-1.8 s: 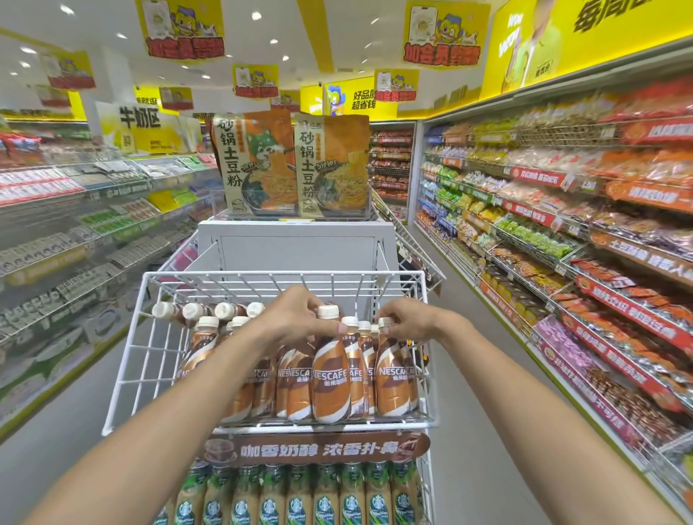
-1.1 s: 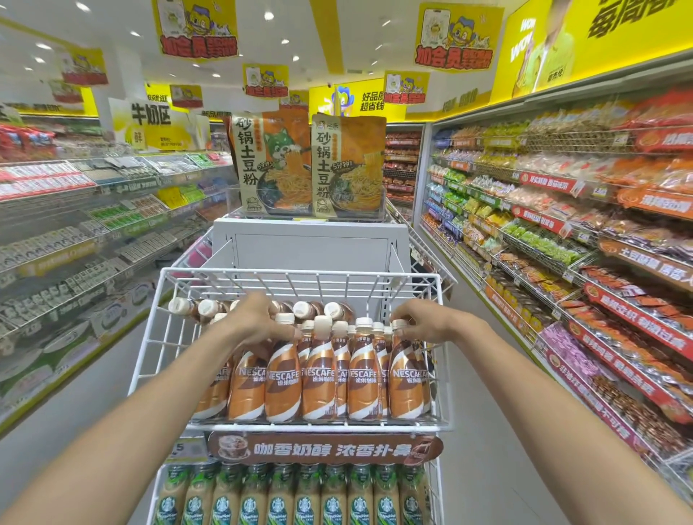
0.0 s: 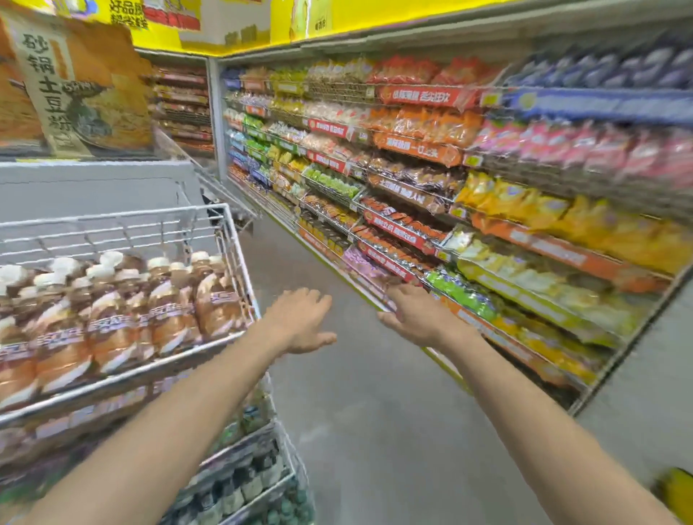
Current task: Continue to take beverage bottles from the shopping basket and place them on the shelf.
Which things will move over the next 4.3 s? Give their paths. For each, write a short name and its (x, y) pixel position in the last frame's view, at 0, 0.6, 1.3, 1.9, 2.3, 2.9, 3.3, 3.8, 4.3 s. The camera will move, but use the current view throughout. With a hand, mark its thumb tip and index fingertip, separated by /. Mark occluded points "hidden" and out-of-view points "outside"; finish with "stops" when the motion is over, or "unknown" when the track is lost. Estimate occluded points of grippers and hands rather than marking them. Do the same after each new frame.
brown Nescafe coffee bottle: hidden outside outside outside (613, 488) (373, 498) outside outside outside
brown Nescafe coffee bottle: hidden outside outside outside (653, 470) (417, 464) (23, 490) outside outside
left hand: (336, 335)/(322, 303) outside outside outside (624, 498)/(606, 488) (382, 482)/(371, 487) outside outside outside
right hand: (377, 312)/(387, 292) outside outside outside (648, 469)/(665, 470) (395, 428)/(384, 422) outside outside outside

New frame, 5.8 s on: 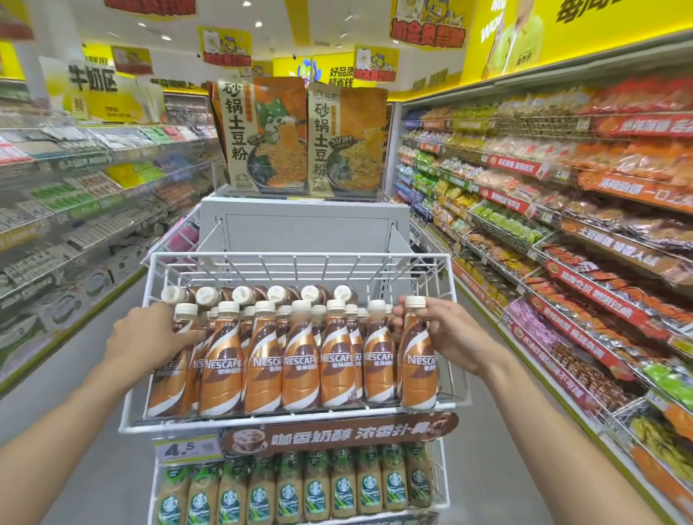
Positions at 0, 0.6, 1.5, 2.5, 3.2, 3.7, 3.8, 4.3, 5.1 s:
brown Nescafe coffee bottle: (173, 366) (171, 370) (172, 369) (170, 374) (157, 362) stops
brown Nescafe coffee bottle: (417, 355) (413, 352) (369, 356) stops
left hand: (207, 333)/(160, 338) (202, 334)/(166, 340) (196, 338)/(165, 344) (197, 331)/(158, 343) (212, 383)/(193, 360) (234, 348)/(209, 349) (237, 351)/(207, 354) (241, 357)/(207, 350) (278, 316)/(257, 318)
right hand: (415, 315)/(396, 305) (402, 309)/(391, 294) (358, 312)/(352, 292) (370, 306)/(370, 283) (411, 361)/(432, 367) (410, 352)/(428, 354) (406, 355)/(425, 353) (406, 355)/(431, 359) (356, 320)/(380, 342)

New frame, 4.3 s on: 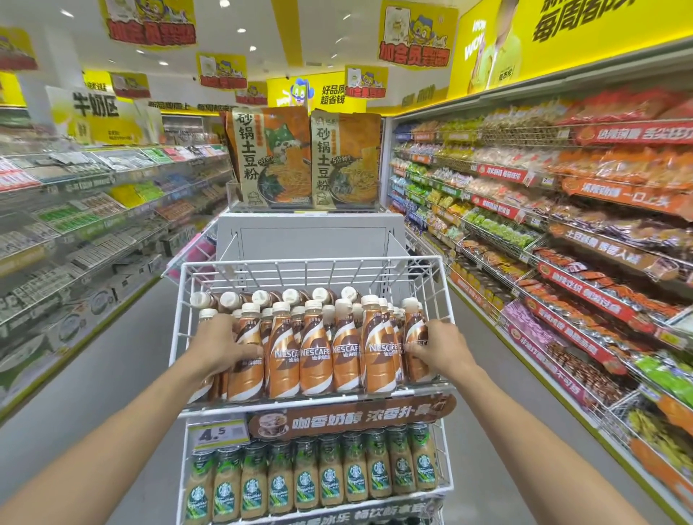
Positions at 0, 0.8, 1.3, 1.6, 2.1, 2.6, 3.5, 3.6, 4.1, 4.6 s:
brown Nescafe coffee bottle: (378, 346) (376, 348) (377, 348) (376, 347) (377, 347) (376, 347) (414, 343) stops
left hand: (263, 352)/(234, 346) (294, 314)/(277, 315) (287, 322)/(283, 308) (292, 326)/(280, 301) (290, 327)/(282, 304) (291, 327)/(281, 300) (291, 326)/(284, 305) (291, 326)/(284, 306) (291, 327)/(284, 307) (293, 312)/(283, 293)
right hand: (407, 345)/(429, 347) (362, 315)/(384, 333) (364, 319)/(377, 331) (363, 319)/(380, 332) (360, 320)/(380, 330) (358, 322)/(385, 332) (400, 315)/(416, 323) (399, 316)/(413, 322) (400, 314)/(418, 322) (400, 311)/(417, 322)

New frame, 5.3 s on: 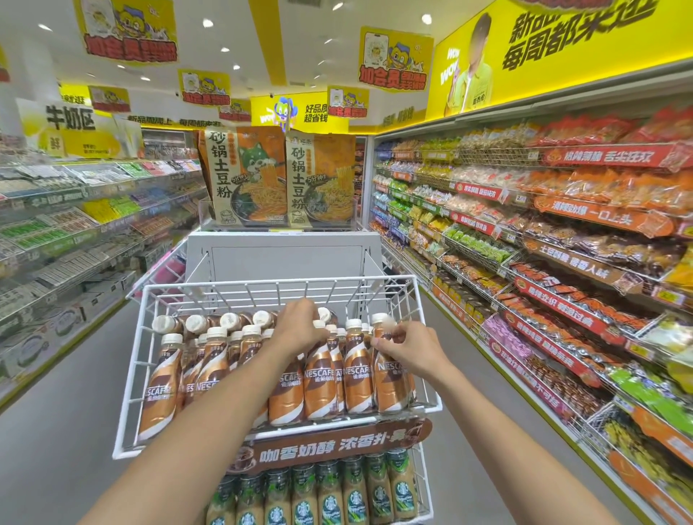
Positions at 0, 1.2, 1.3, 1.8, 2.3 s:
left hand: (324, 336)/(310, 329) (364, 329)/(352, 327) (366, 332)/(352, 330) (362, 331)/(350, 327) (368, 334)/(352, 328)

